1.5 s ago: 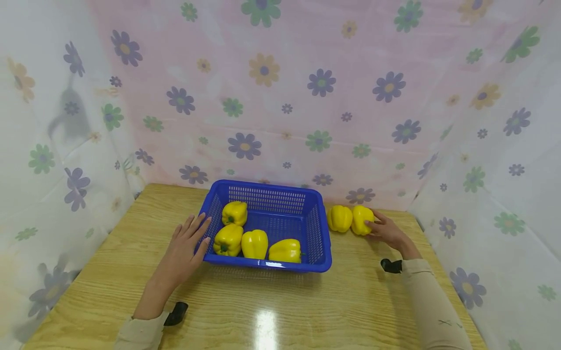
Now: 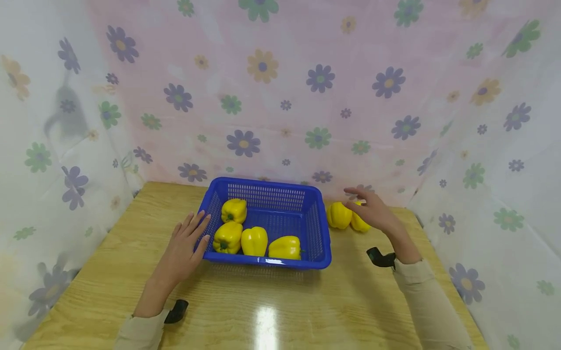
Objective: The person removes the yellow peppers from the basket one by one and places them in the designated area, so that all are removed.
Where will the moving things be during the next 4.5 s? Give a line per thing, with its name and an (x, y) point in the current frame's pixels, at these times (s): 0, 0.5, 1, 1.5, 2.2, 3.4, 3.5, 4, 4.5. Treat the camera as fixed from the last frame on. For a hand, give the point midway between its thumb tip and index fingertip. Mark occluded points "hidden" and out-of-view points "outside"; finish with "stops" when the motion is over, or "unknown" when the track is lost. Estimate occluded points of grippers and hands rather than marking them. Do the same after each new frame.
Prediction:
right hand: (349, 196) (302, 194) (267, 202) (250, 203) (249, 207) (241, 211) stops

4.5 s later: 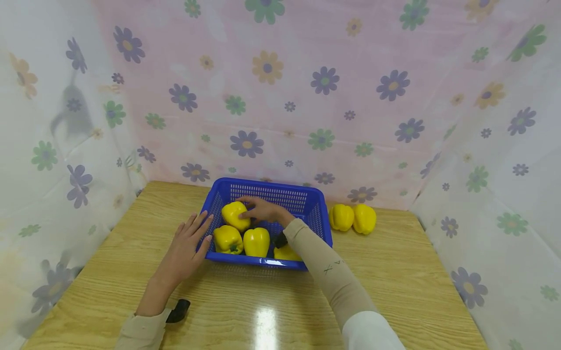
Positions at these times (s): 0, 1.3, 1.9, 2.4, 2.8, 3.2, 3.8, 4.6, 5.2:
yellow bell pepper: (236, 216) (241, 211) (247, 207) (251, 205) (256, 205) (260, 204) (275, 208) (284, 219) (301, 230)
right hand: (240, 210) (247, 205) (253, 201) (258, 199) (263, 198) (267, 198) (283, 201) (295, 211) (312, 221)

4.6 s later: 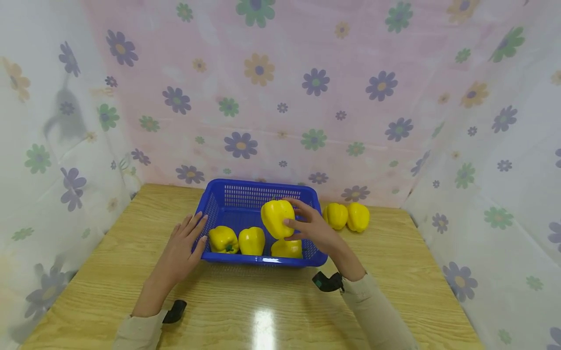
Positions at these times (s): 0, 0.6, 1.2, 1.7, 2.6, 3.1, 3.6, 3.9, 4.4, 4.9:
yellow bell pepper: (278, 218) (295, 228) (327, 233) (346, 241) (372, 244) (383, 239) (389, 234) (388, 228) (387, 220) (383, 219)
right hand: (289, 209) (306, 219) (340, 226) (359, 236) (385, 239) (398, 236) (403, 231) (402, 225) (398, 216) (395, 214)

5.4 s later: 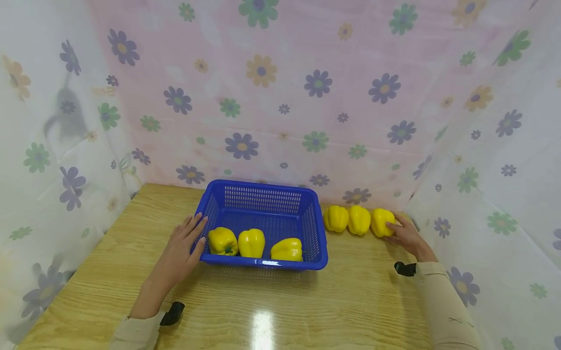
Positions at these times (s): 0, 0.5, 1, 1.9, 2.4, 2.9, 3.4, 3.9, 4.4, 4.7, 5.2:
yellow bell pepper: (252, 243) (252, 243) (252, 243) (252, 243) (252, 243) (252, 243) (252, 243) (252, 243) (250, 244) (249, 241) (252, 221)
right hand: (394, 217) (394, 217) (402, 211) (363, 195) (317, 206) (283, 211) (270, 214) (262, 230) (258, 240) (257, 235) (261, 215)

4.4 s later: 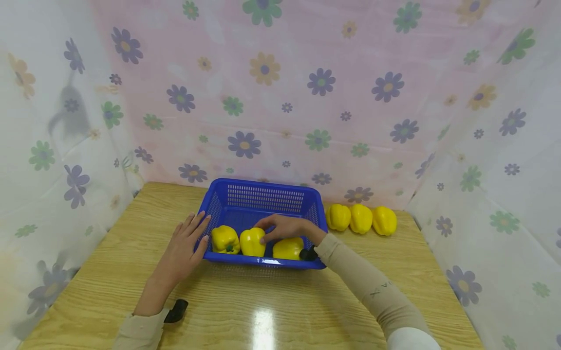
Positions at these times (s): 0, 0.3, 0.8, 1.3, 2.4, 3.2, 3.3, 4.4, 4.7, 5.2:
yellow bell pepper: (252, 242) (252, 239) (255, 220) (255, 222) (256, 222) (255, 221) (256, 221) (262, 210) (264, 209) (267, 208)
right hand: (261, 238) (260, 234) (264, 213) (261, 212) (259, 216) (259, 217) (259, 216) (265, 204) (269, 203) (272, 202)

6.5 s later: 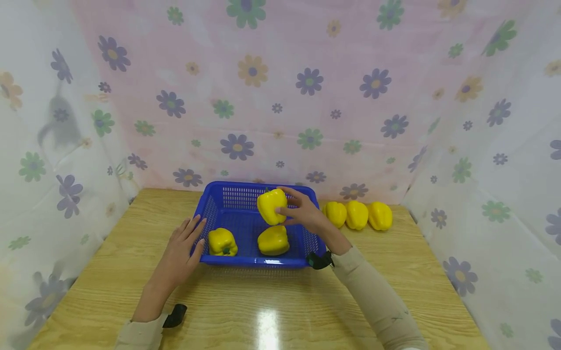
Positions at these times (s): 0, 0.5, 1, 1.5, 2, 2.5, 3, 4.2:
yellow bell pepper: (273, 206) (279, 211) (286, 214) (302, 216) (329, 217) (342, 227) (340, 240) (339, 240)
right hand: (281, 199) (288, 204) (296, 208) (314, 208) (342, 208) (355, 221) (352, 233) (350, 234)

